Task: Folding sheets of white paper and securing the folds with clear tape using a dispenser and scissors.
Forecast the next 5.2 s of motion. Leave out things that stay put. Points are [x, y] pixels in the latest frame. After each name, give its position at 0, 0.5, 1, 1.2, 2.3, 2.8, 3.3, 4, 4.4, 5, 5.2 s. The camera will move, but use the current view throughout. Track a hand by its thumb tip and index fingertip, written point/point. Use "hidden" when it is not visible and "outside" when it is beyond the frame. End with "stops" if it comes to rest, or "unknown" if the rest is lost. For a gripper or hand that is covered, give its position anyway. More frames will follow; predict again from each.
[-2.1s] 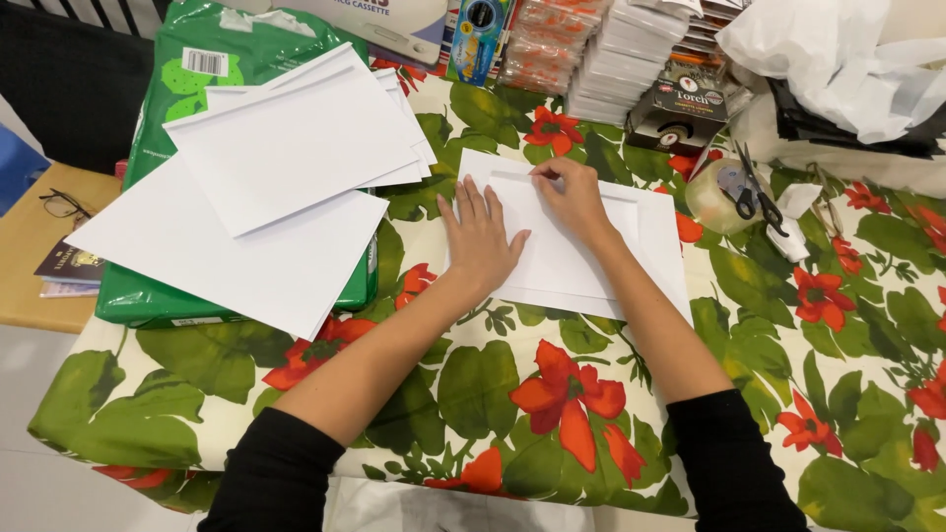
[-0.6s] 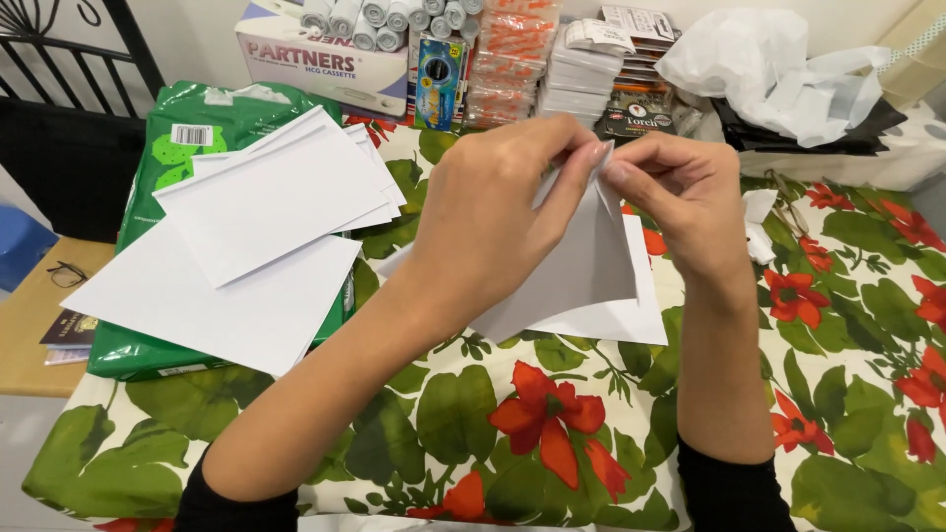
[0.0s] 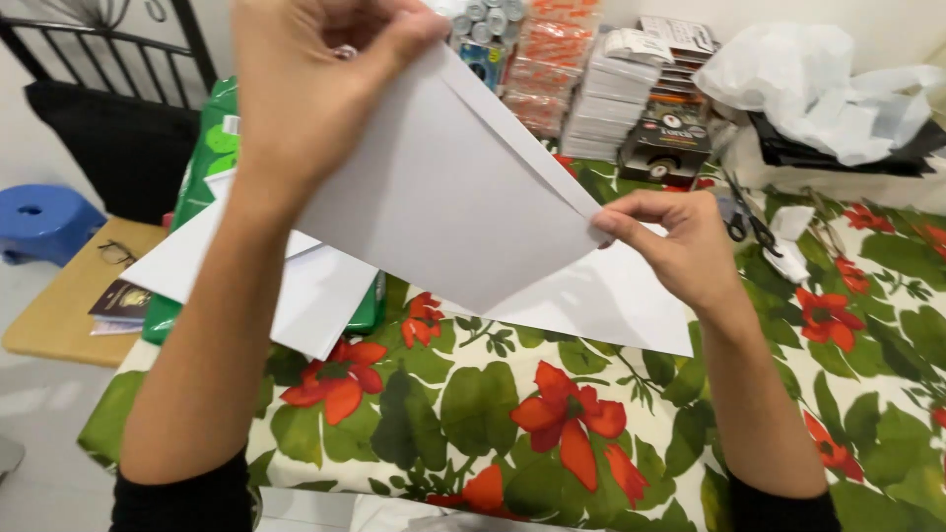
white paper sheet: [443, 185] [298, 131] [285, 176] [287, 192] stops
white paper sheet: [303, 288] [303, 288] [303, 288] [303, 288] [661, 195] [581, 275] [574, 268] [575, 274] stops
left hand: [437, 17]/[425, 28] [161, 65]/[170, 89] [190, 117]/[107, 101] [182, 116]/[102, 95] [581, 161]/[583, 177] [583, 343]/[558, 313] [567, 223]/[570, 209] [564, 226]/[572, 218] [558, 222]/[565, 220] [559, 224]/[573, 224] [563, 231]/[584, 211]
right hand: [596, 216]/[594, 229] [465, 287]/[462, 277] [290, 357]/[286, 331] [294, 336]/[253, 332] [830, 157]/[772, 181] [637, 261]/[638, 244] [631, 260]/[642, 240] [596, 243]/[587, 210] [597, 241]/[595, 205] stops

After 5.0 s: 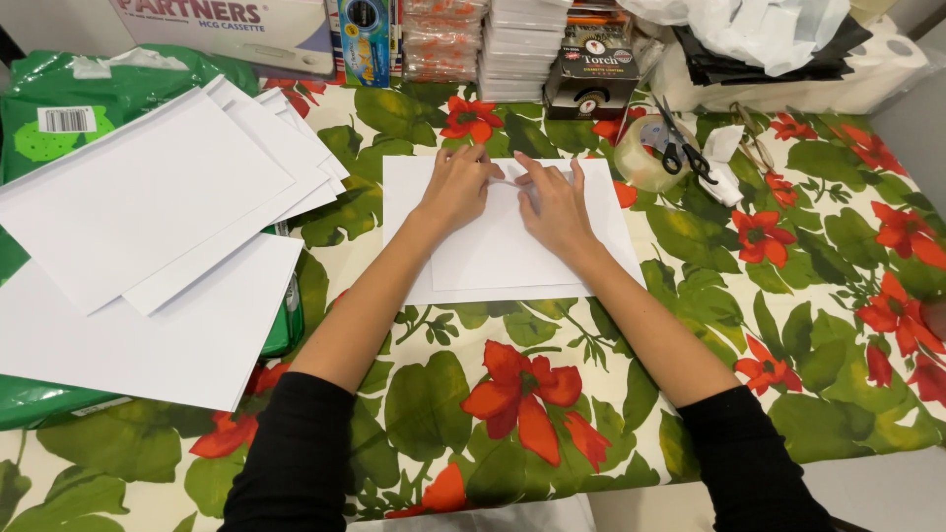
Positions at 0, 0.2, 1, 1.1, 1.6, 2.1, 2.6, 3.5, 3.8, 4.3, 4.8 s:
left hand: [482, 181]/[498, 180] [487, 190]/[506, 163] [504, 202]/[507, 182] [504, 204]/[507, 182] [503, 205]/[504, 184] [503, 206]/[505, 184] [503, 207]/[505, 185] [526, 212]/[489, 184] [525, 218]/[478, 195] [531, 211]/[477, 180] [479, 223]/[425, 191]
right hand: [523, 196]/[515, 161] [524, 197]/[517, 156] [538, 198]/[514, 140] [535, 201]/[508, 145] [543, 189]/[540, 155] [587, 193]/[583, 150] [560, 206]/[545, 145] [534, 216]/[540, 151] [538, 214]/[542, 150] stops

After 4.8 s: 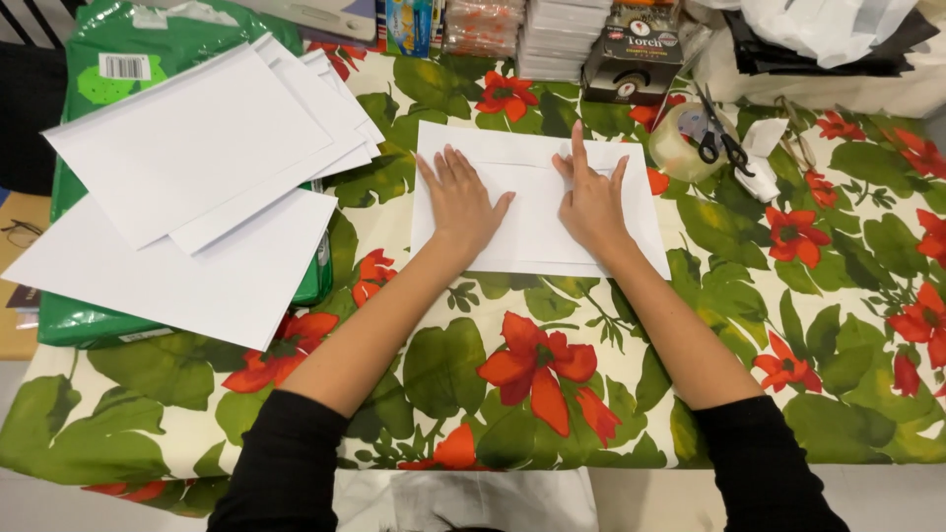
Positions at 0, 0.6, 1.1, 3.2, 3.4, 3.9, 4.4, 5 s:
white paper sheet: [529, 211] [521, 198] [530, 174] [236, 30] [211, 70] [201, 132] stops
white paper sheet: [180, 269] [180, 269] [180, 269] [180, 269] [180, 269] [180, 269] [174, 280] [112, 247]
left hand: [510, 195]/[459, 161] [486, 175]/[437, 116] [490, 97]/[493, 110] outside outside/[11, 49] [81, 64]/outside [131, 138]/[133, 130] [81, 187]/[116, 158]
right hand: [577, 193]/[578, 127] [502, 141]/[498, 141] [554, 84]/[544, 83] [715, 27]/[709, 39] [623, 68]/[613, 68] [276, 354]/[218, 310] [219, 317]/[211, 317] [162, 226]/[163, 214]

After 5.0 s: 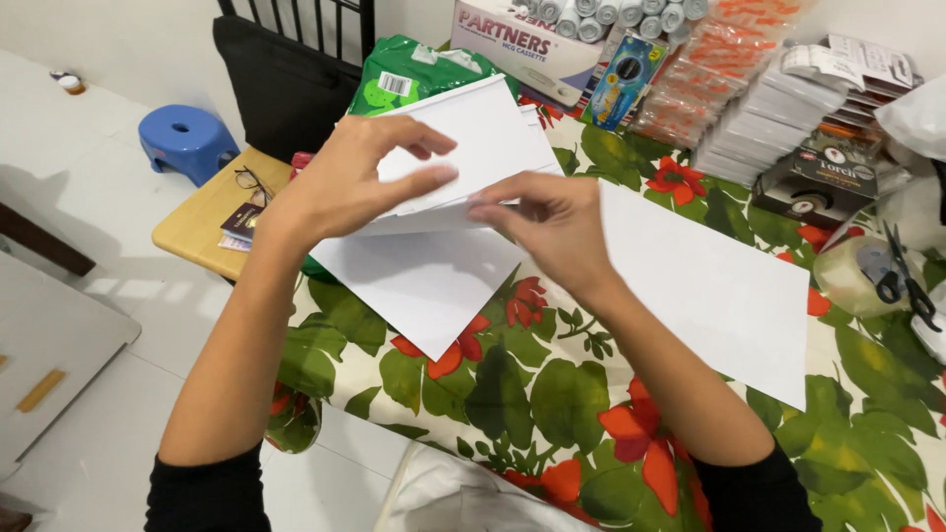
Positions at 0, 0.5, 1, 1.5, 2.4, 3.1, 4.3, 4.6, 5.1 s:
white paper sheet: [429, 214] [684, 205] [697, 281] [710, 280] [703, 297] [692, 288] [686, 291] stops
left hand: [455, 171]/[453, 156] [636, 217]/[661, 208] [680, 312]/[678, 254] [678, 329]/[658, 250] [665, 332]/[645, 272] [679, 252]/[690, 227] [673, 243]/[688, 236] [673, 245]/[690, 237] [678, 258]/[693, 243]
right hand: [471, 211]/[474, 203] [932, 162]/[823, 172] [766, 298]/[774, 276] [792, 298]/[796, 283] [757, 320]/[767, 296] [757, 316]/[771, 305] [712, 262]/[714, 229] [713, 264]/[715, 231] [727, 265]/[718, 233]

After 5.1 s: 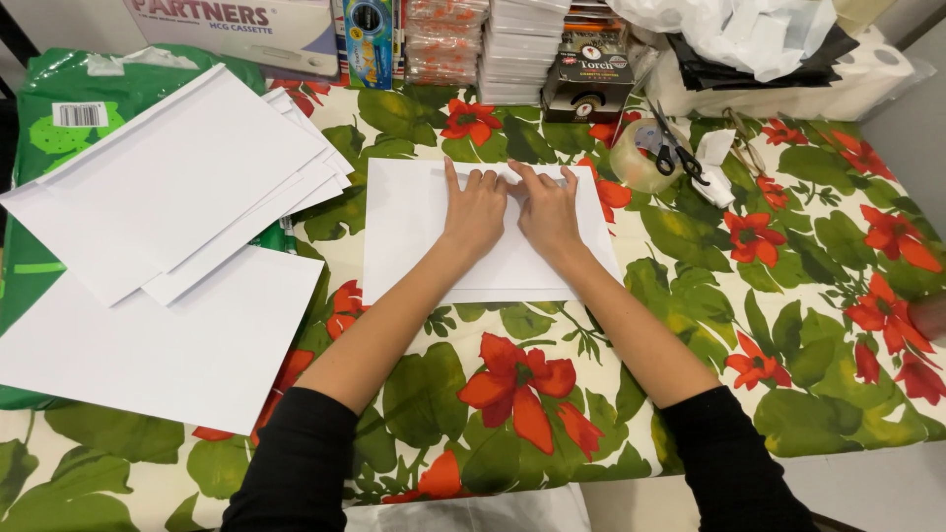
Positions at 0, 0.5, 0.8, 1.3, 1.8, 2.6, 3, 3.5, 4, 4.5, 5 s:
white paper sheet: [510, 236] [511, 237] [516, 236] [517, 236] [519, 235] [513, 234] [515, 235] [508, 241] [504, 235] [504, 235] [537, 199]
left hand: [489, 203]/[498, 183] [500, 211]/[497, 184] [500, 212]/[495, 185] [500, 213]/[496, 185] [500, 213]/[496, 187] [520, 215]/[501, 178] [510, 219]/[479, 186] [491, 219]/[444, 191] [485, 225]/[425, 183] [469, 203]/[404, 147] [469, 133]/[470, 113]
right hand: [533, 193]/[512, 167] [528, 199]/[502, 154] [545, 211]/[532, 165] [547, 214]/[536, 166] [555, 217]/[586, 167] [528, 217]/[555, 153] [545, 217]/[553, 152] [549, 215]/[555, 154] [546, 206]/[522, 183] [518, 195]/[513, 167] [570, 146]/[573, 138]

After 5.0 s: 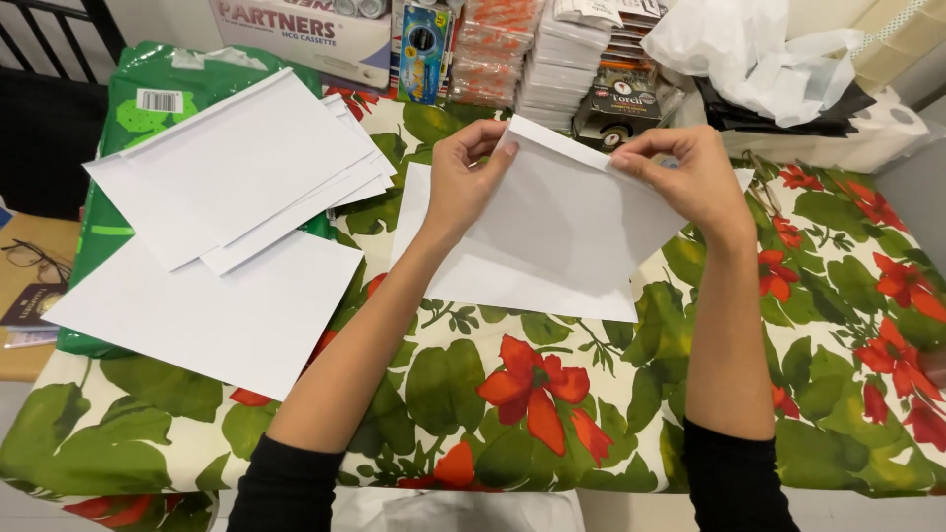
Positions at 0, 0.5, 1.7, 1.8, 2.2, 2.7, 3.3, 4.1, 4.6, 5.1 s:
white paper sheet: [569, 211] [548, 202] [240, 168] stops
white paper sheet: [210, 310] [210, 310] [235, 309] [264, 288] [488, 190] [529, 245] [527, 246] [529, 257] [533, 253] [541, 255]
left hand: [517, 144]/[520, 127] [539, 102]/[531, 121] [178, 112]/[184, 104] [221, 148]/[262, 170] [380, 200]/[414, 185] [518, 270]/[537, 255] [512, 201]/[516, 194] [515, 221]/[532, 191] [544, 236]/[528, 203] [544, 237]/[529, 206]
right hand: [606, 163]/[610, 156] [636, 151]/[636, 161] [328, 319]/[263, 333] [352, 286]/[303, 285] [594, 184]/[605, 115] [599, 218]/[601, 194] [584, 233]/[598, 197] [557, 226]/[548, 177] [555, 230]/[542, 186] [556, 230]/[558, 189]

